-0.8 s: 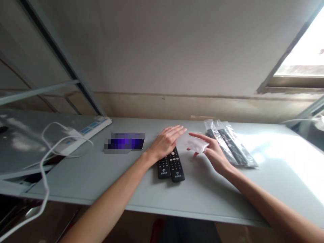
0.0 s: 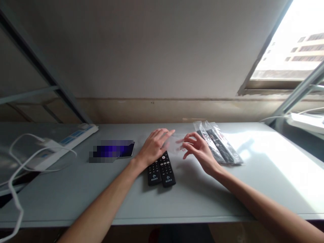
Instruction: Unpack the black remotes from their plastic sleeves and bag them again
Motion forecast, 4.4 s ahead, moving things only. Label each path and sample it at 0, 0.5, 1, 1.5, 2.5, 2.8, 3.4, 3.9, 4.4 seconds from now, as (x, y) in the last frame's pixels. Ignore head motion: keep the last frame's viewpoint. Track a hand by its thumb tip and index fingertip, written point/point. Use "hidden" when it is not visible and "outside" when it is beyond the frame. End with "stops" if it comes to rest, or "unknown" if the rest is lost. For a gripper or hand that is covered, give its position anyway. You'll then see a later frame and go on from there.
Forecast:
black remote control: (166, 167) (166, 167) (166, 167) (166, 167) (166, 167) (169, 166) (182, 147) (189, 146) (193, 148)
clear plastic sleeve: (167, 142) (160, 140) (158, 143) (155, 141) (157, 143) (156, 143) (155, 138) (155, 139) (153, 137)
left hand: (168, 142)/(175, 131) (164, 139)/(170, 140) (169, 143)/(174, 143) (160, 143)/(177, 133) (166, 144)/(171, 141) (165, 142)/(170, 140) (163, 140)/(169, 136) (163, 138)/(167, 136) (168, 140)/(170, 141)
right hand: (183, 142)/(186, 141) (180, 149)/(176, 147) (181, 152)/(171, 150) (181, 156)/(166, 149) (179, 162)/(166, 165) (170, 175)/(164, 177) (182, 145)/(181, 139) (197, 131)/(198, 136) (202, 129)/(202, 135)

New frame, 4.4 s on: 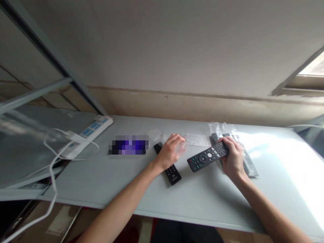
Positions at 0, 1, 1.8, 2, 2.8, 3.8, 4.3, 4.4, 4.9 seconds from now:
black remote control: (209, 156) (190, 152) (189, 149) (173, 148) (194, 146) (201, 145) stops
clear plastic sleeve: (169, 140) (174, 147) (176, 149) (176, 149) (200, 146) (204, 144) stops
left hand: (183, 145)/(185, 146) (186, 147)/(188, 148) (181, 148)/(185, 147) (179, 147)/(185, 146) (182, 151)/(189, 139) (190, 156)/(195, 142) stops
right hand: (223, 138)/(221, 144) (203, 149)/(206, 150) (214, 143)/(213, 150) (202, 150)/(197, 154) (204, 146)/(201, 150) (212, 140)/(211, 148) stops

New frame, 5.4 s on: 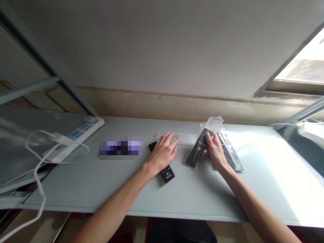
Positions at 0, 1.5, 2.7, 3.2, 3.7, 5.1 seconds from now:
black remote control: (199, 148) (216, 158) stops
clear plastic sleeve: (203, 141) (215, 155) stops
clear plastic sleeve: (178, 138) (184, 124) (175, 153) (171, 154) (169, 154) (165, 146)
left hand: (175, 147)/(180, 140) (177, 144)/(178, 141) (167, 143)/(182, 135) (180, 146)/(181, 148) (181, 147)/(180, 150) (174, 144)/(181, 141)
right hand: (206, 134)/(206, 137) (191, 149)/(190, 132) (185, 154)/(187, 160) (191, 157)/(184, 154) (187, 157)/(181, 152) (183, 162)/(174, 154)

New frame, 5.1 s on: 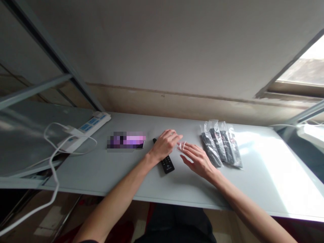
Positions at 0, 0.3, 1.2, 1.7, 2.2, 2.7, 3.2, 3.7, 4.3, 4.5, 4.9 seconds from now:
black remote control: (165, 159) (165, 159) (182, 147) (203, 148) (202, 142) (204, 146) (204, 143) (201, 141) (187, 144) (180, 147) (193, 139)
clear plastic sleeve: (168, 140) (170, 139) (164, 134) (167, 133) (165, 137) (169, 142) (168, 143) (168, 143) (164, 142) (165, 140) (173, 137)
left hand: (175, 140)/(183, 137) (174, 139)/(179, 136) (171, 131)/(171, 134) (169, 133)/(174, 128) (174, 137)/(173, 138) (178, 142)/(177, 140) (182, 145)/(179, 141) (181, 147)/(181, 141) (178, 142)/(178, 142) (181, 143)/(180, 144) (182, 143)/(186, 129)
right hand: (183, 156)/(176, 148) (187, 155)/(179, 151) (187, 150)/(184, 144) (215, 131)/(212, 136) (221, 130)/(218, 135) (220, 132)/(220, 134) (222, 131)/(222, 131) (219, 132)/(219, 132) (202, 140)/(205, 137) (190, 148)/(192, 143) (208, 135)/(215, 135)

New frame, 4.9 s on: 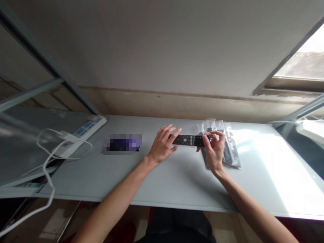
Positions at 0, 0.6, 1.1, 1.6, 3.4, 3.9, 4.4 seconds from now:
black remote control: (189, 140) (169, 144) (169, 148) (188, 147) (192, 145) stops
clear plastic sleeve: (170, 138) (171, 144) (174, 146) (187, 145) (192, 142) stops
left hand: (178, 145)/(182, 131) (174, 145)/(174, 144) (182, 149)/(182, 137) (182, 154)/(188, 150) (182, 154)/(190, 144) stops
right hand: (203, 136)/(211, 136) (189, 147)/(185, 146) (191, 144)/(191, 149) (191, 142)/(196, 130) unknown

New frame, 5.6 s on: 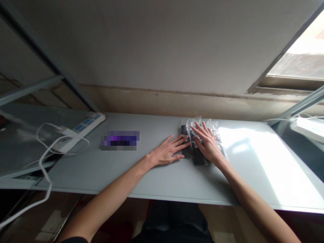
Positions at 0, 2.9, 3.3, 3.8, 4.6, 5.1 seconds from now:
left hand: (185, 159)/(191, 144) (173, 144)/(179, 130) (171, 142)/(174, 126) (172, 144)/(175, 128) (171, 144)/(172, 125) (171, 143)/(171, 125)
right hand: (196, 137)/(190, 127) (199, 141)/(199, 132) (201, 134)/(198, 122) (195, 138)/(193, 125) (195, 139)/(193, 125) (197, 138)/(195, 124)

